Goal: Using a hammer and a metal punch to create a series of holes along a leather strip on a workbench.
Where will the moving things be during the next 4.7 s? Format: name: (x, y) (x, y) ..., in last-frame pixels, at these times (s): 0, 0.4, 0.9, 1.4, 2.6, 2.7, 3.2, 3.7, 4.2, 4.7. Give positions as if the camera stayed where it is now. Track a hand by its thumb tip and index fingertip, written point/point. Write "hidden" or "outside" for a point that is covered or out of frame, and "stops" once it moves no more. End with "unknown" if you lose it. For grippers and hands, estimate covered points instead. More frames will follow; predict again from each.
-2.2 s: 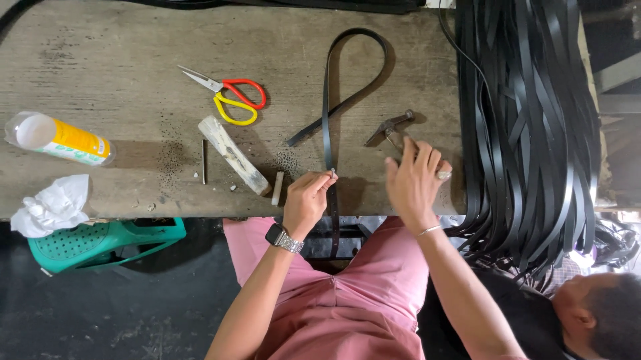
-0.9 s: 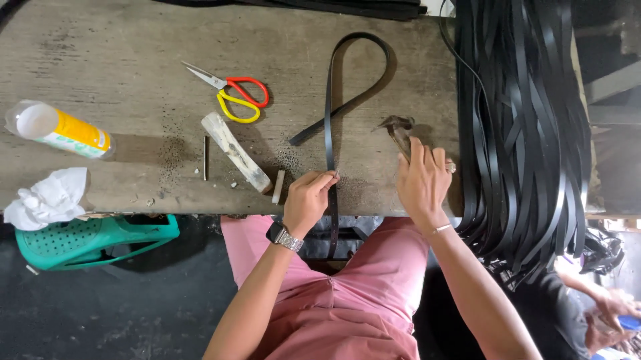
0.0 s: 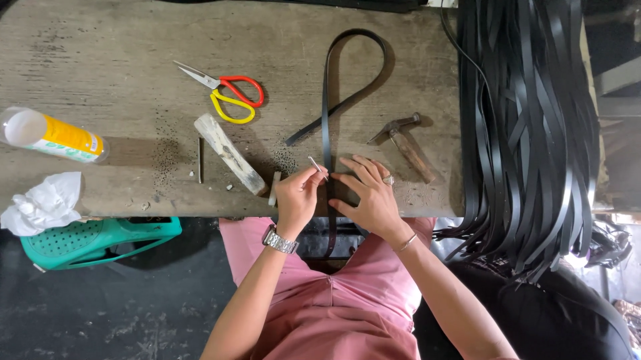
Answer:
wooden-handled hammer: (405, 146) (405, 146) (405, 146) (396, 155) (402, 144) (402, 144) (402, 144) (402, 144) (402, 144) (371, 174)
thin silver metal punch: (319, 168) (323, 168) (327, 169) (333, 175) (334, 173) (335, 174) (319, 169) (323, 169) (330, 171) (332, 174)
right hand: (328, 200)/(333, 177) (329, 201)/(333, 176) (334, 194)/(342, 176) (391, 173)/(399, 176) (364, 175)/(363, 160) (340, 190)/(332, 164) (329, 203)/(332, 175) (329, 202)/(334, 178) (387, 158)/(404, 136) (368, 192)/(372, 183)

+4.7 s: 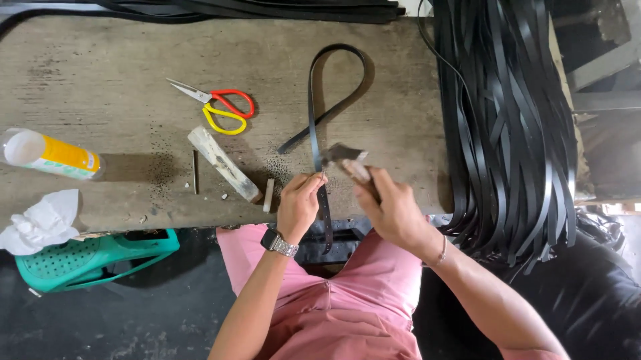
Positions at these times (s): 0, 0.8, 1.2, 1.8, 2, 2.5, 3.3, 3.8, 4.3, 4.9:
wooden-handled hammer: (359, 173) (385, 149) (390, 152) stops
thin silver metal punch: (324, 177) (322, 175) (311, 172) (331, 233) (321, 235) (305, 230) (323, 226) (293, 196) (298, 193) (300, 193)
looped black leather strip: (314, 141) (314, 141) (314, 141) (312, 143) (309, 143) (307, 145) (311, 134) (308, 132) stops
left hand: (317, 180)/(325, 182) (319, 179)/(325, 183) (311, 174)/(317, 176) (337, 245)/(338, 246) (327, 239)/(332, 243) (308, 233)/(315, 239) (325, 231)/(333, 233) (296, 198)/(303, 195) (305, 197)/(306, 193) (306, 195)/(311, 192)
right hand: (358, 191)/(361, 183) (385, 164)/(394, 148) (320, 199)/(327, 168) (318, 198)/(329, 168) (332, 190)/(328, 166) (341, 266)/(338, 263) (321, 201)/(320, 181) (328, 200)/(323, 186) (326, 198)/(327, 195) (325, 201)/(329, 196)

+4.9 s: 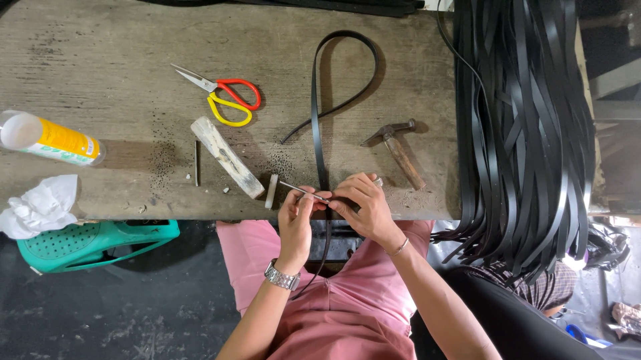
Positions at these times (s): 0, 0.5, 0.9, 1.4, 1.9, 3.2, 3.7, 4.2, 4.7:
thin silver metal punch: (303, 191) (304, 192) (330, 188) (378, 209) (364, 222) (315, 237) (361, 221) (357, 231) (342, 243)
left hand: (309, 194)/(314, 191) (311, 192)/(318, 190) (326, 184)/(338, 179) (332, 193)/(338, 180) (330, 191)/(336, 182) (307, 228)/(317, 234) (301, 233)/(312, 229) (326, 234)/(333, 228) (339, 240)/(346, 236)
right hand: (329, 202)/(333, 196) (331, 195)/(332, 193) (360, 193)/(353, 196) (363, 229)/(353, 253) (362, 240)/(350, 257) (319, 255)/(323, 277) (353, 239)/(342, 245) (353, 251)/(348, 271) (342, 261)/(336, 277)

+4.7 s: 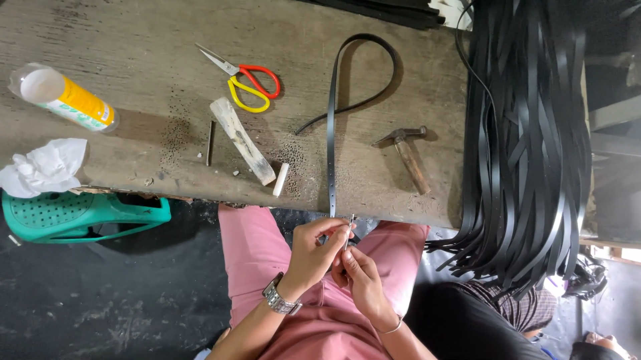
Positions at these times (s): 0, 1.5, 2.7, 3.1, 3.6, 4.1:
thin silver metal punch: (349, 234) (341, 238) (338, 239) (340, 239) (343, 237) (330, 237)
left hand: (347, 229)/(354, 227) (337, 224)/(330, 241) (333, 224)/(335, 238) (334, 224)/(337, 236) (343, 229)/(344, 228) (330, 230)/(338, 225)
right hand: (346, 252)/(337, 268) (348, 258)/(348, 281) (349, 260)/(348, 280) (346, 254)/(346, 279) (347, 254)/(344, 277) (334, 250)/(331, 271)

